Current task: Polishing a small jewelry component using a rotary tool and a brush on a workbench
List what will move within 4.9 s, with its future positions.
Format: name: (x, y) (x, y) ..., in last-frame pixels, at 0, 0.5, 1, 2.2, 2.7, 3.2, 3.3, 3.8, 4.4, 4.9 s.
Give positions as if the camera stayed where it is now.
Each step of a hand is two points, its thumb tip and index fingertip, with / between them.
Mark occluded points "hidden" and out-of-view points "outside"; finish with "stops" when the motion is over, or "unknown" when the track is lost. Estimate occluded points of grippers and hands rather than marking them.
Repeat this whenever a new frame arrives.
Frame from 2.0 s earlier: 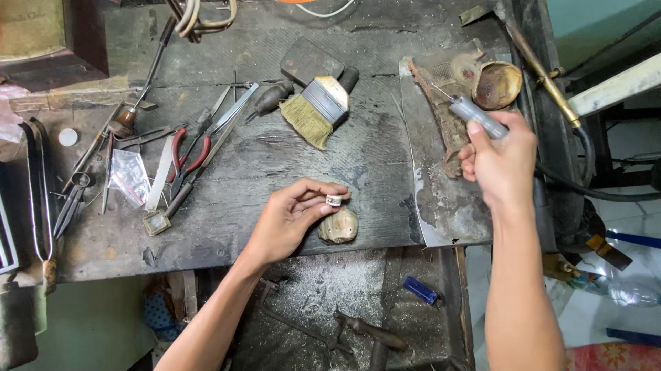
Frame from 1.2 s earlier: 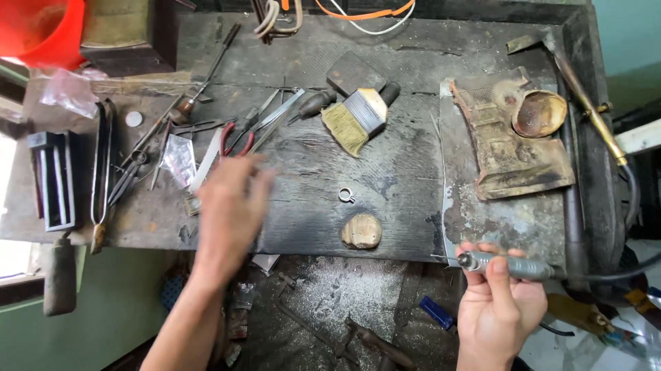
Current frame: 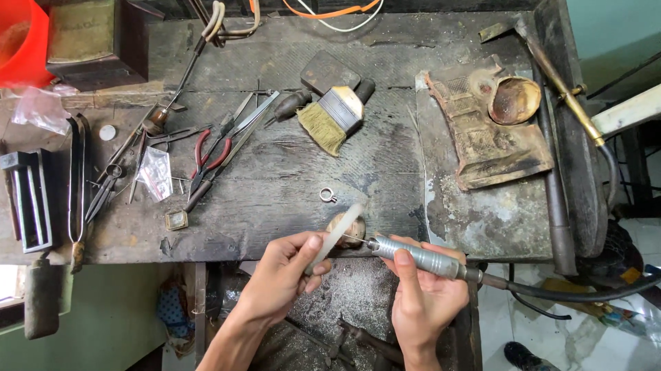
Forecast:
small silver ring: (326, 195) (326, 195) (326, 195) (351, 213) stops
silver rotary tool handpiece: (421, 259) (421, 260) (449, 258) (428, 235) (422, 235) (416, 234) (416, 234) (409, 239) (410, 237) (427, 238)
flat whitish strip file: (336, 236) (334, 230) (185, 149) stops
left hand: (321, 238)/(342, 244) (320, 242)/(336, 244) (182, 167)/(180, 168) (349, 212)/(346, 214) (350, 208)/(344, 212) stops
right hand: (401, 254)/(424, 249) (404, 255)/(425, 250) (433, 253)/(454, 247) (416, 236)/(440, 231) (408, 234)/(432, 231) (403, 234)/(428, 230) (404, 234)/(428, 230) (387, 232)/(408, 227) (387, 232)/(407, 225) (408, 236)/(433, 229)

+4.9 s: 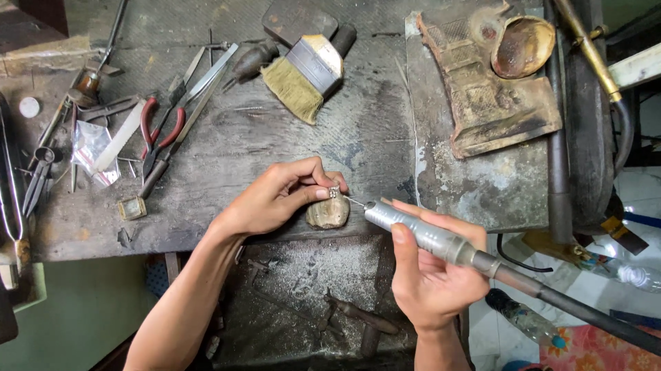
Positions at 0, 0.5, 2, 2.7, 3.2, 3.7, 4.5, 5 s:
silver rotary tool handpiece: (418, 231) (406, 221) (400, 226) (412, 235) (405, 232) (401, 233) (393, 240) (390, 237)
right hand: (396, 229)/(425, 220) (383, 218)/(409, 206) (368, 223)/(393, 205) (395, 238)/(420, 225) (386, 234)/(413, 223) (384, 234)/(412, 228) (370, 234)/(394, 227) (366, 229)/(386, 222)

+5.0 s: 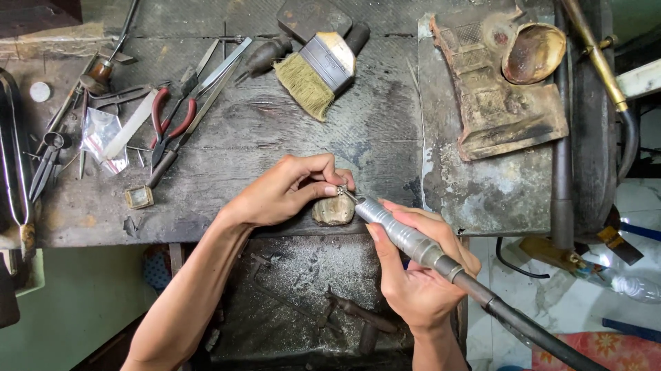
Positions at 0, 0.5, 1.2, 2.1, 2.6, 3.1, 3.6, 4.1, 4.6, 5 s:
silver rotary tool handpiece: (399, 232) (399, 228) (412, 223) (404, 230) (399, 230) (413, 235) (408, 235) (405, 230) (396, 223) (438, 243)
right hand: (375, 223)/(395, 217) (375, 219)/(394, 213) (387, 219)/(414, 206) (376, 221)/(402, 215) (371, 222)/(393, 214) (386, 226)/(414, 222) (382, 226)/(409, 223) (380, 222)/(408, 218) (366, 215)/(390, 202) (408, 234)/(436, 225)

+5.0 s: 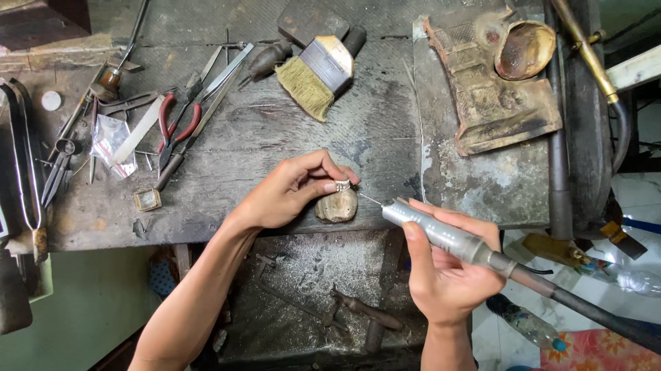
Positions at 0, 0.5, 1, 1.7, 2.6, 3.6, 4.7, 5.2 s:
small silver ring: (342, 184) (328, 163) (327, 168) (332, 173) (301, 172) (301, 174) (301, 174) (331, 180)
silver rotary tool handpiece: (438, 233) (462, 236) (457, 239) (457, 239) (461, 241) (456, 246) (434, 240) (462, 209)
flat whitish strip file: (139, 129) (139, 129) (139, 129) (139, 129) (139, 129) (136, 130) (265, 155) (205, 127)
left hand: (337, 183)/(337, 185) (318, 162)/(329, 154) (321, 162)/(330, 157) (325, 171)/(337, 162) (299, 180)/(303, 150) (120, 152)/(98, 137) (261, 187)/(255, 173) (331, 190)/(336, 169)
right hand: (409, 225)/(436, 215) (439, 232)/(465, 223) (439, 234)/(462, 227) (440, 237)/(461, 227) (447, 240)/(469, 228) (442, 246)/(464, 233) (417, 241)/(437, 227) (453, 211)/(485, 196)

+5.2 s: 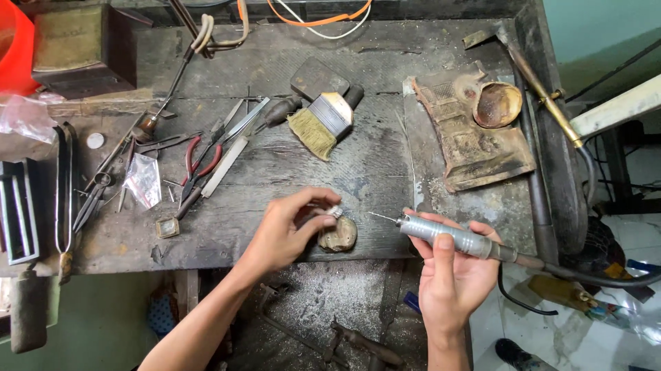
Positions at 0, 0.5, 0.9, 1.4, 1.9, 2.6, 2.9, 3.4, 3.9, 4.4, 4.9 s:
small silver ring: (335, 211) (344, 214) stops
silver rotary tool handpiece: (449, 236) (419, 236) (415, 237) (408, 241) (404, 239) (403, 240) (400, 239) (401, 241) (400, 242) (407, 240) (412, 245)
left hand: (335, 219)/(339, 201) (338, 219)/(347, 208) (340, 215)/(346, 213) (342, 212)/(335, 216) (341, 213)/(333, 214) (343, 212)/(335, 215) stops
right hand: (442, 238)/(469, 225) (410, 240)/(433, 231) (401, 239)/(426, 231) (395, 240)/(420, 236) (390, 239)/(415, 233) (386, 239)/(414, 233) (378, 238)/(403, 227) (378, 239)/(401, 227) (377, 238)/(399, 228) (386, 239)/(411, 229) (393, 241)/(418, 234)

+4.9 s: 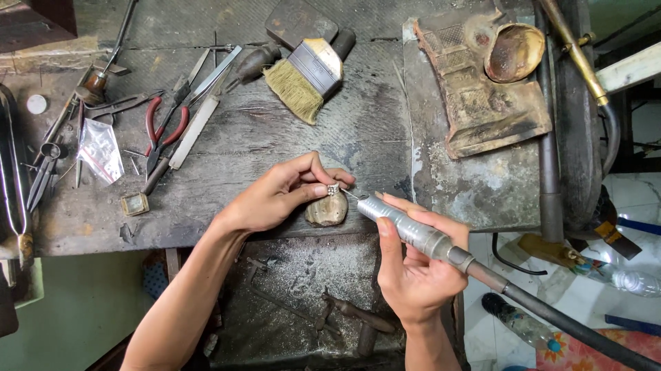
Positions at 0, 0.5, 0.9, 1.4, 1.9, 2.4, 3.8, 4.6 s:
silver rotary tool handpiece: (406, 227) (392, 225) (380, 218) (381, 219) (387, 215) (398, 221) (382, 215) (410, 228)
right hand: (383, 222)/(413, 215) (372, 221)/(398, 216) (353, 213)/(379, 201) (351, 211)/(378, 201) (359, 210)/(388, 199) (371, 214)/(401, 208) (350, 205)/(370, 198) (376, 214)/(411, 207)

